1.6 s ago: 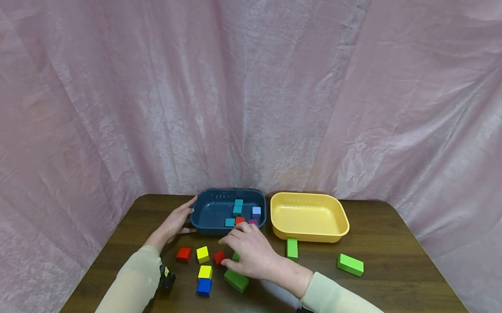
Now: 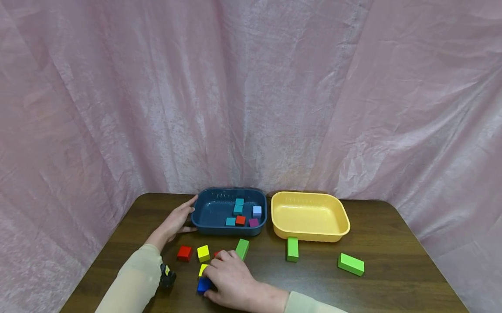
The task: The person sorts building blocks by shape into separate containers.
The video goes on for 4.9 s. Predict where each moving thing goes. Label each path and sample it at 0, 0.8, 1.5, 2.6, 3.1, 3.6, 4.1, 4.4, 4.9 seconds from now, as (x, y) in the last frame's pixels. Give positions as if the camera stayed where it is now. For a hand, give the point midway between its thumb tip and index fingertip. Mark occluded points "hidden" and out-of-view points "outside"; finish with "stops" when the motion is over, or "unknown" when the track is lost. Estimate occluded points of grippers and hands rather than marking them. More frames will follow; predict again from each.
dark blue cube: (204, 286) (209, 291) (211, 287) (227, 245) (241, 226) (250, 214) (254, 207) (255, 208) (259, 206)
right hand: (202, 287) (206, 291) (207, 287) (224, 245) (238, 226) (247, 213) (251, 207) (252, 208) (255, 205)

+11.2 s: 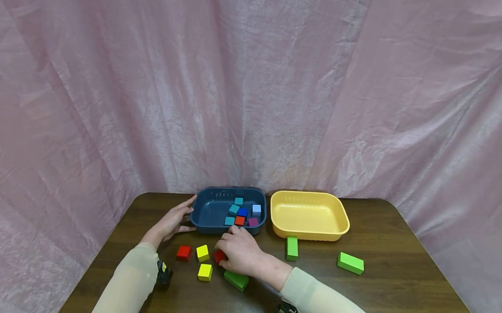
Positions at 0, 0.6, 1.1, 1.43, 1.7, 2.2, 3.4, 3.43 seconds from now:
red cube: (220, 256) (219, 258) (219, 257) (219, 254) (219, 250) (219, 243) (224, 215) (224, 214)
right hand: (216, 256) (216, 258) (216, 257) (216, 254) (216, 250) (216, 243) (221, 215) (221, 215)

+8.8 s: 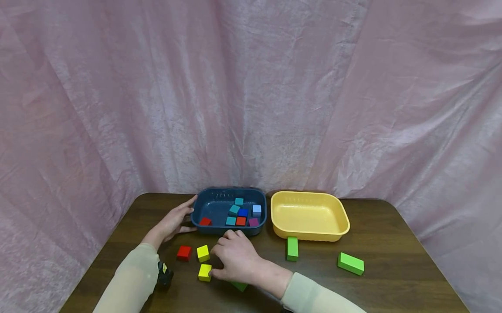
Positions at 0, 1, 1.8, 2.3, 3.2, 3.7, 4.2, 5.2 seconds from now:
yellow cube: (205, 273) (205, 272) (205, 272) (208, 265) (215, 248) (221, 233) (227, 223) (231, 208)
right hand: (209, 264) (207, 274) (206, 273) (208, 265) (216, 249) (222, 233) (227, 223) (231, 207)

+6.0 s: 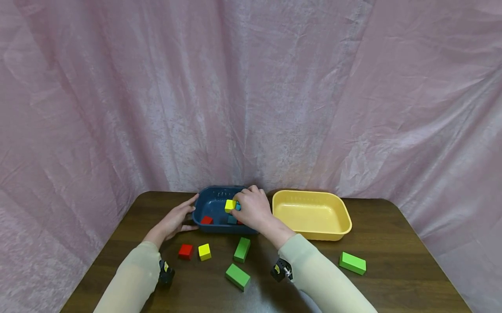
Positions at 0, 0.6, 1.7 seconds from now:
yellow cube: (230, 206) (224, 209) (218, 221)

